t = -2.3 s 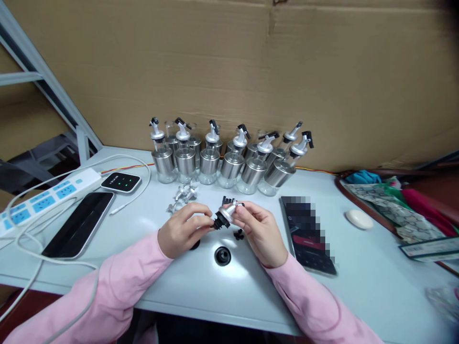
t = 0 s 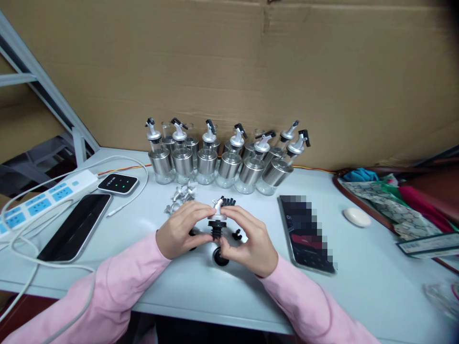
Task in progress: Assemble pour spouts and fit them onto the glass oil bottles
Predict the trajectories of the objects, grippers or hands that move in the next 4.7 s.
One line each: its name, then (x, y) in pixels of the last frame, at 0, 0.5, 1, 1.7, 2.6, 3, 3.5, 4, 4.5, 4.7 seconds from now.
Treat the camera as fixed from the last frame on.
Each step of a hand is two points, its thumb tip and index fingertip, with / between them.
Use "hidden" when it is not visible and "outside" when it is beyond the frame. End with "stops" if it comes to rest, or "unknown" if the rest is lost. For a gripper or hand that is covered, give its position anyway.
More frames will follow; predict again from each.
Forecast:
silver pour spout top: (218, 210) (218, 211) (218, 212) (215, 208) (212, 217) (212, 215) (212, 217) (212, 217) (213, 220) (213, 221)
black ribbed spout stopper: (217, 228) (217, 228) (217, 228) (219, 220) (222, 218) (223, 216) (222, 218) (222, 218) (223, 221) (223, 222)
left hand: (215, 239)/(218, 213) (214, 236)/(218, 216) (213, 235)/(218, 218) (209, 223)/(214, 210) (215, 228)/(211, 214) (210, 217)/(211, 214) (209, 215)/(210, 217) (210, 215)/(210, 217) (211, 221)/(210, 219) (210, 222)/(211, 219)
right hand: (224, 235)/(217, 215) (225, 234)/(218, 216) (224, 233)/(217, 219) (225, 228)/(225, 206) (222, 223)/(221, 215) (223, 223)/(222, 215) (224, 224)/(221, 215) (223, 228)/(224, 210) (225, 227)/(224, 220) (225, 228)/(224, 221)

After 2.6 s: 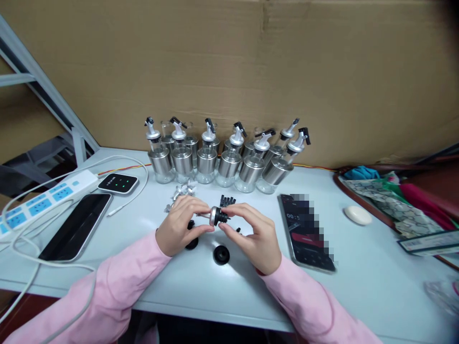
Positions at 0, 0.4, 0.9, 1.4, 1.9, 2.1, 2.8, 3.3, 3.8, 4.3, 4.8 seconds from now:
left hand: (214, 227)/(211, 213) (209, 217)/(211, 213) (209, 214)/(210, 216) (210, 214)/(210, 216) (211, 220)/(210, 219) (210, 221)/(210, 218) (211, 221)/(211, 217) (211, 224)/(213, 218) (212, 223)/(213, 220) (213, 225)/(214, 220) (212, 227)/(214, 222)
right hand: (222, 222)/(221, 214) (223, 222)/(222, 214) (224, 223)/(221, 215) (222, 227)/(224, 209) (224, 226)/(224, 219) (224, 227)/(224, 220) (233, 214)/(223, 205) (221, 226)/(222, 215) stops

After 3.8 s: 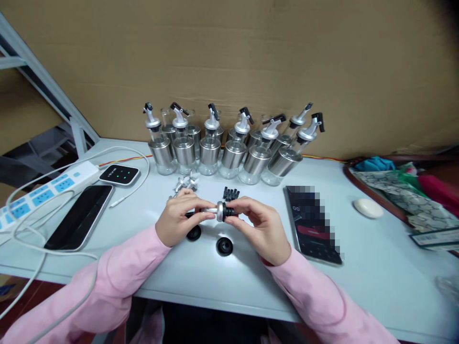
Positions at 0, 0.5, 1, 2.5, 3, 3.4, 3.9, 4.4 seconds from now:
right hand: (225, 219)/(225, 209) (225, 219)/(225, 210) (225, 220)/(226, 214) (223, 226)/(224, 218) (223, 221)/(226, 216) (225, 217)/(228, 216) (220, 222)/(223, 216) (234, 213)/(227, 206)

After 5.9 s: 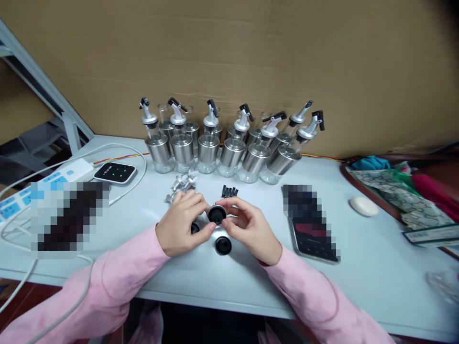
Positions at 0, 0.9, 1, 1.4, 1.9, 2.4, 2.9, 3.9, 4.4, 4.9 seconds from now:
left hand: (214, 222)/(208, 221) (213, 226)/(208, 223) (214, 226)/(207, 224) (211, 229)/(206, 226) (210, 231)/(209, 229) (211, 228)/(206, 227) (213, 224)/(206, 225) (217, 223)/(215, 213) (216, 227)/(221, 209) (213, 216)/(220, 203)
right hand: (221, 225)/(218, 207) (218, 228)/(214, 211) (219, 229)/(214, 212) (220, 232)/(216, 216) (221, 233)/(217, 220) (220, 230)/(218, 219) (218, 224)/(216, 214) (224, 223)/(224, 209) (220, 222)/(224, 214) (238, 202)/(234, 196)

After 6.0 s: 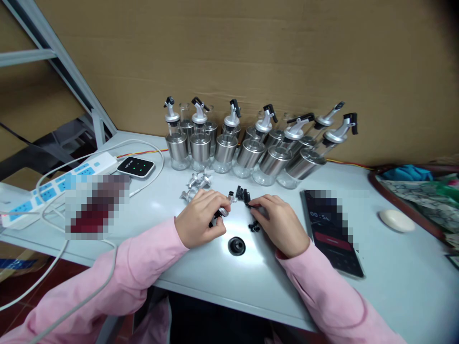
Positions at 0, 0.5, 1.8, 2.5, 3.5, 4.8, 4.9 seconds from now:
silver pour spout top: (223, 210) (221, 211) (233, 217) (232, 217) (232, 217) (350, 76) hidden
small black spout lever: (248, 204) (249, 200) (249, 208) (246, 212) (243, 212) hidden hidden
left hand: (217, 217)/(229, 214) (220, 217)/(227, 215) (237, 230)/(246, 210) (236, 232)/(243, 195) (236, 232)/(248, 203) (220, 217)/(203, 233) (217, 215)/(205, 232)
right hand: (254, 209)/(248, 207) (257, 204)/(252, 205) (253, 208)/(248, 207) (249, 208)/(245, 202) (245, 217)/(243, 208) (323, 91)/(319, 92) (304, 106)/(301, 105)

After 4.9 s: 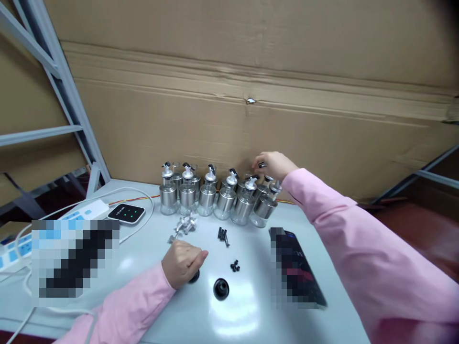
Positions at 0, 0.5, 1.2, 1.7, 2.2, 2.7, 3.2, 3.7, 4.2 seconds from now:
silver pour spout top: hidden hidden hidden hidden (227, 206) (222, 216) (224, 218) (268, 191) hidden
black ribbed spout stopper: hidden hidden (252, 207) (238, 210) (226, 214) (221, 221) (223, 224) (267, 197) hidden
glass oil bottle with steel sleeve: (260, 193) (250, 203) (225, 229) (213, 240) (215, 237) (216, 242) (219, 244) (255, 216) (244, 202)
left hand: (203, 252)/(193, 271) (198, 243)/(191, 255) (211, 257)/(202, 213) (213, 260)/(213, 234) (213, 260)/(212, 232) (214, 262)/(213, 239) (214, 264)/(213, 229) (208, 247)/(212, 232) (207, 245)/(211, 246)
right hand: (255, 170)/(254, 169) (252, 171)/(253, 170) (243, 203)/(240, 202) (222, 226)/(220, 226) (234, 186)/(224, 205) (226, 193)/(221, 220) (232, 190)/(226, 218) (265, 173)/(271, 186) (251, 170)/(251, 180)

